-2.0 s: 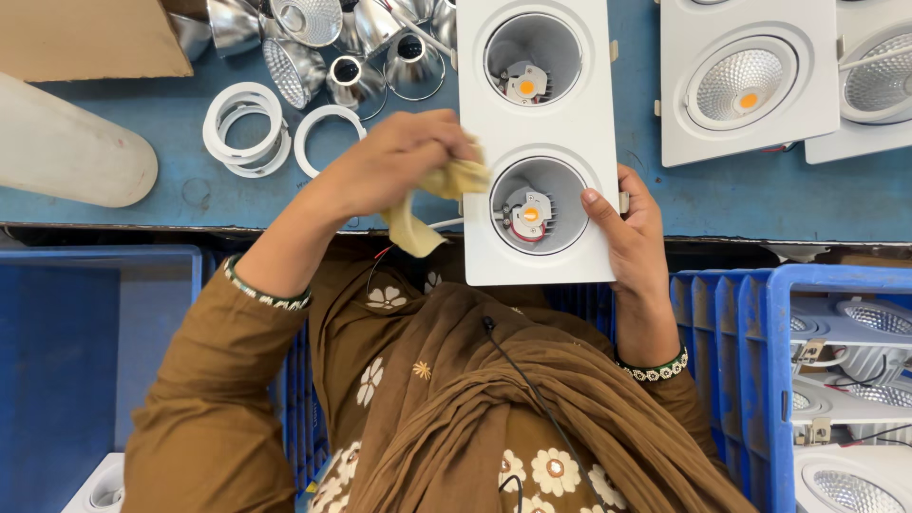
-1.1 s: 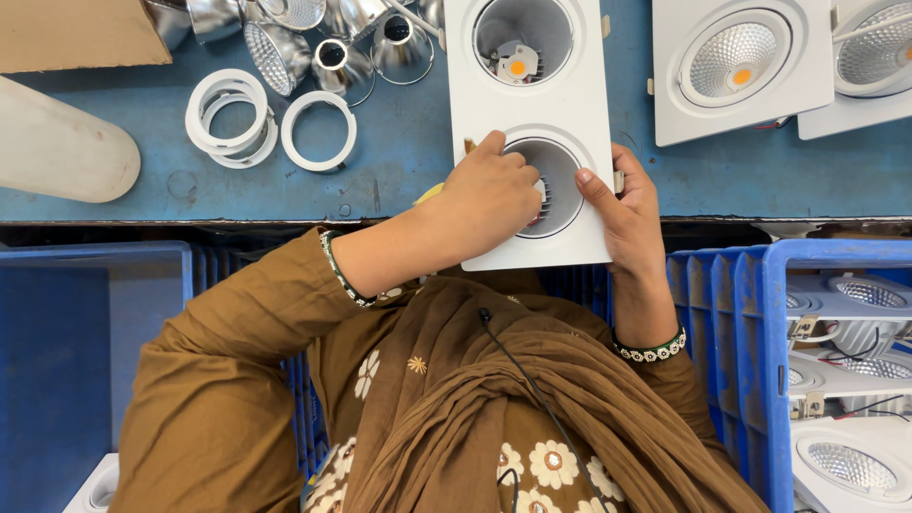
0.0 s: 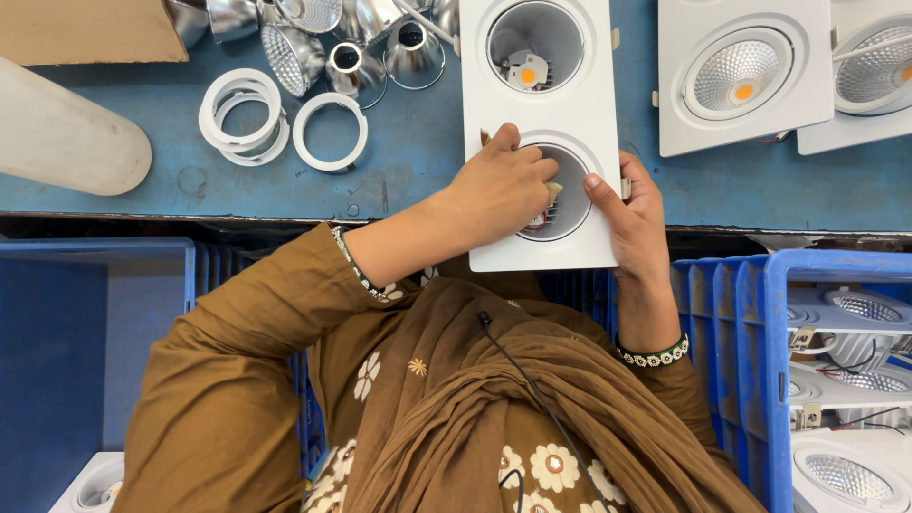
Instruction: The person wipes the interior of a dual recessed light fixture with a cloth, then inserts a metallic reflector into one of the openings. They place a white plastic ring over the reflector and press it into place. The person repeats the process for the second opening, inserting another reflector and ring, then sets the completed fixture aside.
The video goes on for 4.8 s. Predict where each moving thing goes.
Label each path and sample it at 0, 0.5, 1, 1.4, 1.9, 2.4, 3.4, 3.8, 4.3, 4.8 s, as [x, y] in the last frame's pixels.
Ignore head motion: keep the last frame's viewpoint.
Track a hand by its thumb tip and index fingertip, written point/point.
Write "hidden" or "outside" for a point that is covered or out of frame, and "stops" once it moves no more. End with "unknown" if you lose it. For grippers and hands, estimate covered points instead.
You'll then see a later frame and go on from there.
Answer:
yellow wiping cloth: [549, 191] [547, 193] [546, 203] [451, 164] [549, 215] [560, 176] [462, 162] [460, 108] [545, 19] [460, 10]
left hand: [550, 194]/[529, 197] [545, 196]/[523, 190] [508, 201]/[523, 224] [520, 191]/[513, 199] [519, 216]/[518, 225] [537, 180]/[526, 183] [542, 187]/[534, 189] [453, 104]/[491, 106] [526, 47]/[545, 40] [517, 60]/[520, 62]

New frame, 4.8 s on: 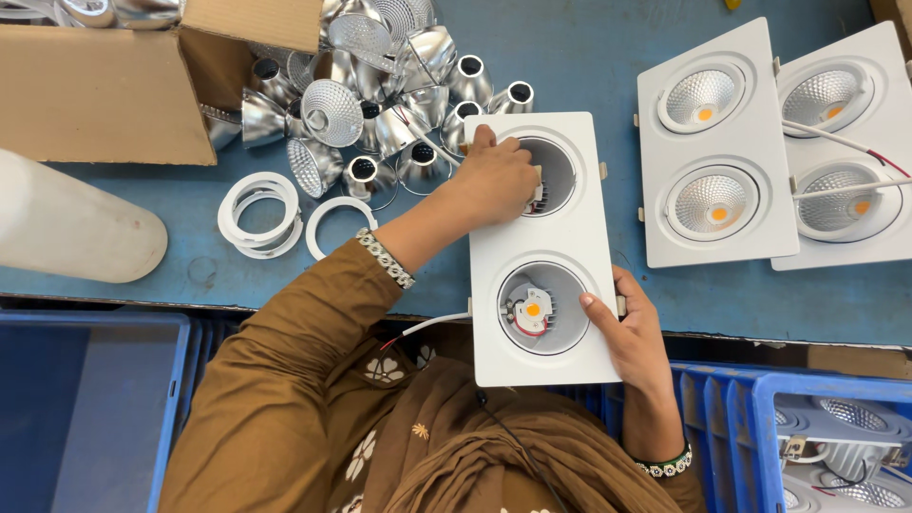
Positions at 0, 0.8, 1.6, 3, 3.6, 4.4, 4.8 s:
yellow wiping cloth: [467, 148] [467, 157] [462, 174] [463, 178] [464, 179] [538, 149] [462, 170]
left hand: [515, 191]/[518, 192] [533, 173]/[522, 181] [529, 179]/[523, 193] [526, 182]/[527, 193] [529, 184]/[529, 193] [527, 164]/[542, 158] [521, 182]/[518, 186]

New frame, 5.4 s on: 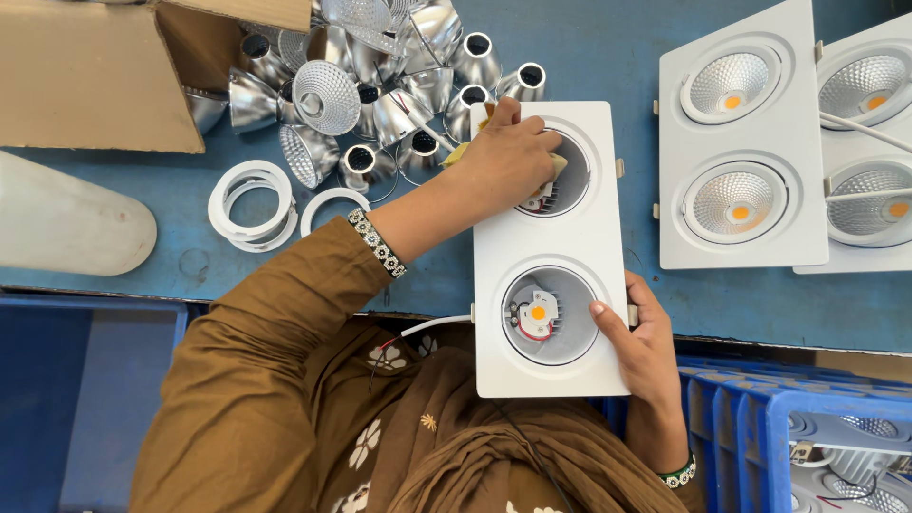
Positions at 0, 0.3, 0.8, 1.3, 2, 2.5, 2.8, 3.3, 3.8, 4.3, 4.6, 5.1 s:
yellow wiping cloth: [547, 165] [559, 179] [557, 161] [546, 174] [539, 179] [546, 156] [550, 177] [549, 166] [547, 184] [470, 125] stops
left hand: [536, 172]/[535, 181] [548, 185]/[530, 185] [534, 172]/[534, 181] [530, 174]/[522, 178] [506, 185]/[516, 196] [529, 182]/[544, 177] [524, 185]/[530, 201] [528, 179]/[534, 187] [514, 188]/[529, 204] [530, 175]/[526, 181] stops

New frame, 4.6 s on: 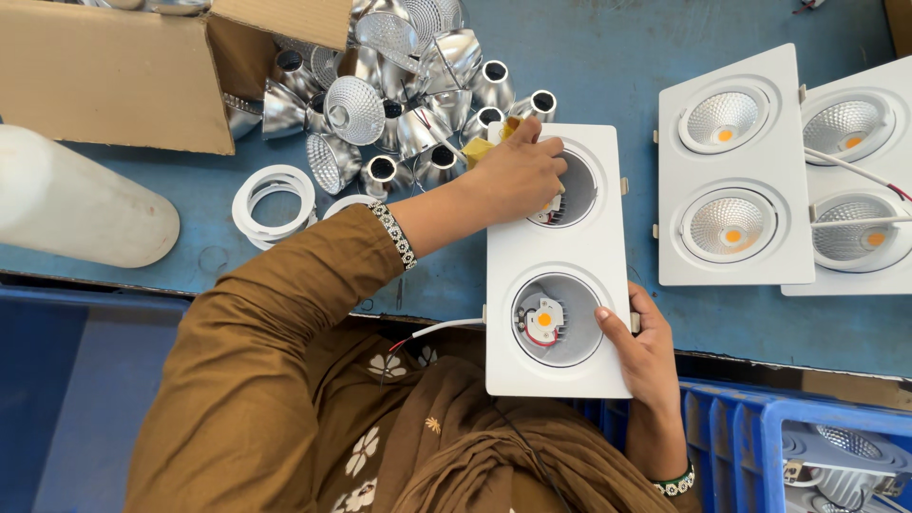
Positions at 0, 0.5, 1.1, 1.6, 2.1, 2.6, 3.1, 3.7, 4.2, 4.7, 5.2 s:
yellow wiping cloth: [484, 145] [484, 144] [556, 172] [557, 183] [554, 159] [580, 238] [428, 279] [444, 292] stops
faceted metallic reflector cup: [333, 162] [333, 162] [333, 162] [333, 162] [333, 162] [333, 162] [333, 162] [333, 162] [333, 162] [322, 164] [414, 253]
left hand: [539, 189]/[531, 192] [539, 192]/[530, 196] [541, 187]/[547, 193] [530, 195]/[530, 203] [538, 172]/[547, 186] [556, 249]/[593, 255] [429, 256]/[454, 234] [429, 279]/[437, 254] [354, 212]/[310, 144] [345, 198]/[297, 141] [369, 255]/[414, 234]

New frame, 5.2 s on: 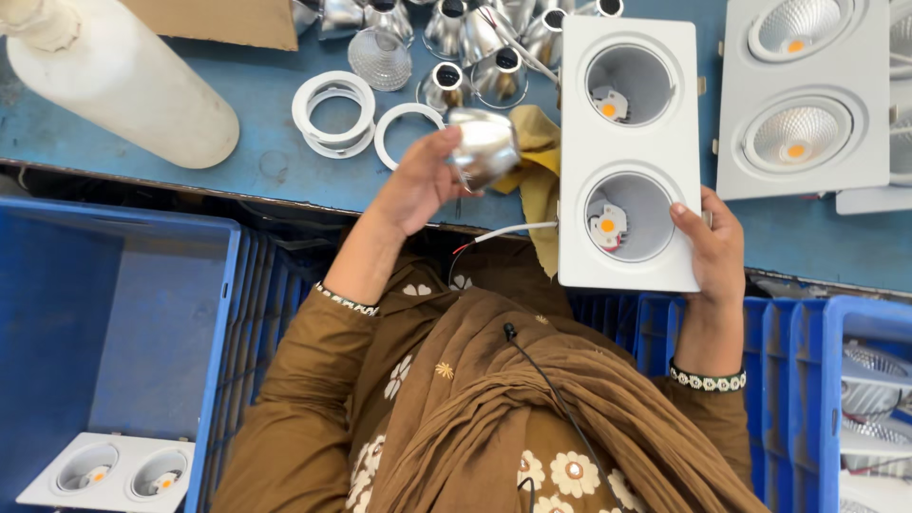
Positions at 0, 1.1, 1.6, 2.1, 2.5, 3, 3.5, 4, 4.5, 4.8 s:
yellow wiping cloth: [534, 168] outside outside outside stops
faceted metallic reflector cup: [482, 147] [318, 70] [288, 91] [409, 35] outside outside [574, 165] [612, 206] [623, 208] [620, 214]
left hand: [451, 130]/[486, 122] [312, 50]/[289, 45] [249, 83]/[261, 63] [380, 15]/[401, 8] outside outside [579, 196]/[581, 112] [625, 255]/[652, 157] [631, 254]/[659, 175] [626, 251]/[654, 187]

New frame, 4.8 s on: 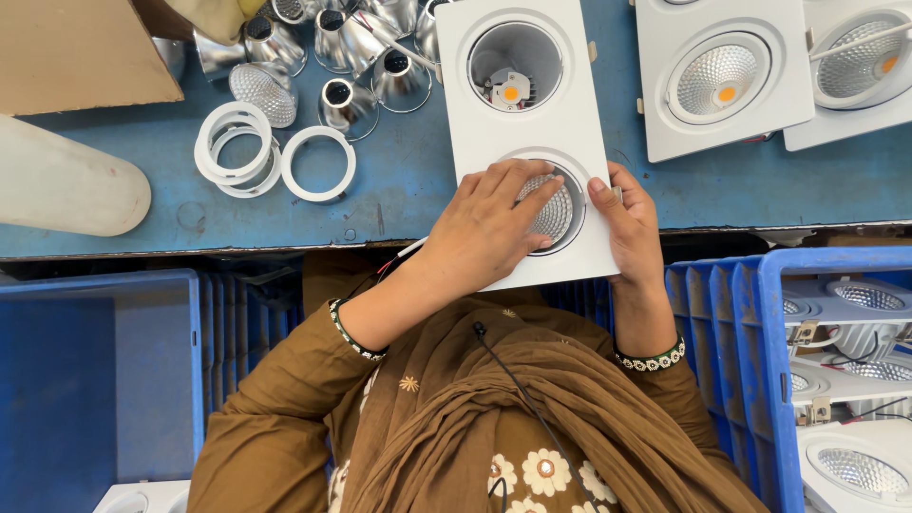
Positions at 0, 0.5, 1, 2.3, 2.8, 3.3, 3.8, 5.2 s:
left hand: [546, 250]/[558, 180] [527, 244]/[544, 190] [554, 239]/[536, 169] [514, 250]/[547, 207] [523, 217]/[544, 158] [526, 188]/[529, 125] [524, 190]/[525, 128] [531, 194]/[530, 122]
right hand: [596, 180]/[583, 166] [593, 185]/[583, 168] [593, 183]/[582, 169] [592, 186]/[582, 169] [598, 217]/[618, 171] [523, 291]/[551, 225] [527, 293]/[550, 232] [550, 274]/[556, 238]

